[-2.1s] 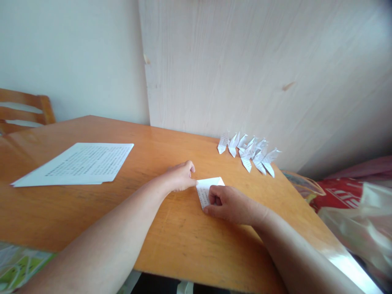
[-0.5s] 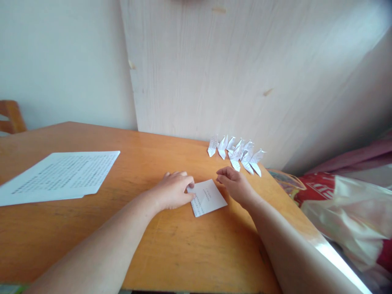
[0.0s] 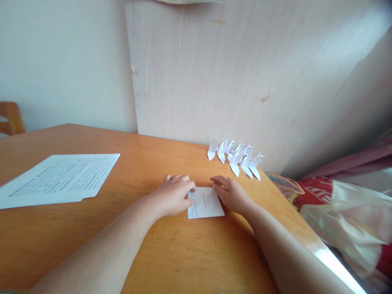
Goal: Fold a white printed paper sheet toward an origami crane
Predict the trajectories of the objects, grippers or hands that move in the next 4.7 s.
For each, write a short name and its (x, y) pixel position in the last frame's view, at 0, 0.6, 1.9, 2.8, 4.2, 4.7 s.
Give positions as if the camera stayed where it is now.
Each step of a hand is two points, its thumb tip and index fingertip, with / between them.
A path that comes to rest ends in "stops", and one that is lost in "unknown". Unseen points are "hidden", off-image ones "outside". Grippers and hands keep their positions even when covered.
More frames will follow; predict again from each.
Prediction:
folded white printed paper: (205, 203) (202, 206) (192, 209) (195, 203) stops
left hand: (192, 200)/(194, 195) (192, 193)/(186, 194) (187, 194)/(193, 196) (193, 199)/(200, 199) (181, 207)/(189, 198) (180, 214)/(188, 199)
right hand: (216, 186)/(210, 180) (214, 189)/(211, 187) (216, 200)/(212, 199) (219, 208)/(215, 204) (211, 212)/(202, 210) (211, 210)/(204, 208)

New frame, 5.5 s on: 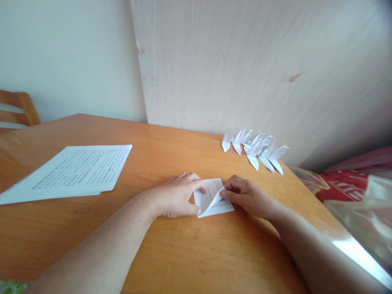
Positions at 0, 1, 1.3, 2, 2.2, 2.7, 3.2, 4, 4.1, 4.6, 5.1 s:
left hand: (198, 211)/(206, 195) (195, 208)/(212, 198) (193, 207)/(211, 201) (196, 208)/(208, 200) (196, 209)/(212, 199) (196, 207)/(217, 207) stops

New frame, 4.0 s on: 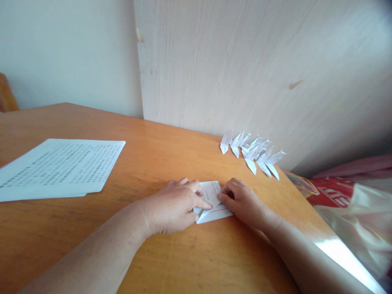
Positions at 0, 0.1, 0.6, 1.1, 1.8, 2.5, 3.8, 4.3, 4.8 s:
left hand: (196, 213)/(210, 215) (196, 214)/(212, 214) (195, 213)/(213, 213) (195, 213)/(213, 213) (195, 213)/(213, 212) (196, 214)/(206, 211) stops
right hand: (221, 195)/(225, 199) (222, 195)/(226, 199) (222, 195)/(226, 199) (221, 196)/(221, 195) (218, 199)/(221, 206) (214, 206)/(218, 208) (207, 211)/(216, 208) (204, 214)/(214, 208) (199, 217)/(215, 209)

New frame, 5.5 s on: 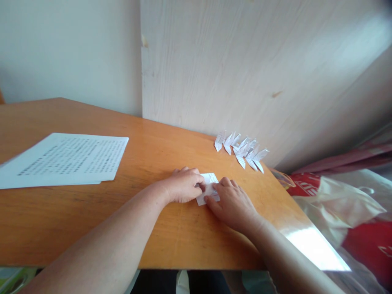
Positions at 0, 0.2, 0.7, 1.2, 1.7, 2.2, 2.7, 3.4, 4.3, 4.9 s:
left hand: (200, 190)/(204, 194) (202, 192)/(203, 194) (205, 195)/(204, 193) (202, 195)/(202, 192) (201, 196)/(203, 191) (201, 196)/(203, 192) (201, 196)/(203, 192) (196, 196)/(204, 189) (200, 202)/(201, 192) (199, 202)/(201, 191)
right hand: (209, 197)/(214, 196) (207, 198)/(213, 195) (212, 192)/(216, 189) (215, 192)/(217, 184) (218, 191)/(217, 182) (221, 189)/(217, 182) (224, 186)/(219, 181) (220, 193)/(207, 183) (211, 200)/(208, 200) (209, 197)/(208, 200)

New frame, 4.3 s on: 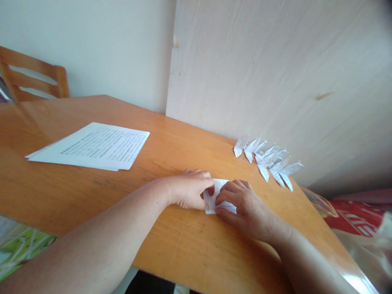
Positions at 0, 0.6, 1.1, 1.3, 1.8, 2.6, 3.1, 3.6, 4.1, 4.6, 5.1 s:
left hand: (208, 209)/(212, 198) (208, 209)/(211, 197) (213, 211)/(209, 204) (208, 208)/(208, 204) (217, 213)/(208, 204) (213, 207)/(208, 204) (212, 210)/(208, 205) (214, 210)/(208, 204) (210, 209)/(211, 203) stops
right hand: (221, 209)/(218, 209) (219, 205)/(218, 208) (217, 204)/(213, 205) (216, 203)/(213, 205) (218, 203)/(215, 206) (218, 202)/(216, 203) (218, 203)/(215, 203) (217, 206)/(214, 198) (225, 203)/(218, 192) (230, 200)/(221, 186) (231, 193)/(233, 196)

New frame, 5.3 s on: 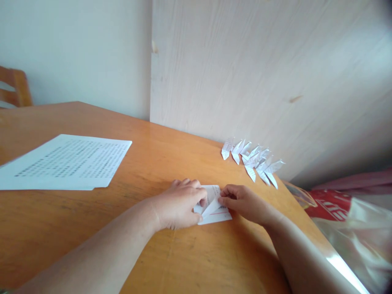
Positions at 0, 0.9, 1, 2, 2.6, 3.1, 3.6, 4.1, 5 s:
left hand: (200, 219)/(203, 210) (200, 219)/(215, 212) (201, 217)/(216, 214) (197, 215)/(210, 215) (197, 215)/(212, 215) (198, 214)/(211, 215) (198, 215)/(211, 215) (199, 217)/(211, 214) (199, 217)/(212, 206)
right hand: (220, 201)/(222, 203) (220, 199)/(221, 202) (220, 199)/(222, 202) (220, 199)/(222, 199) (218, 208)/(223, 200) (227, 204)/(224, 197) (229, 202)/(226, 198) (221, 207)/(222, 209) (219, 212)/(219, 215)

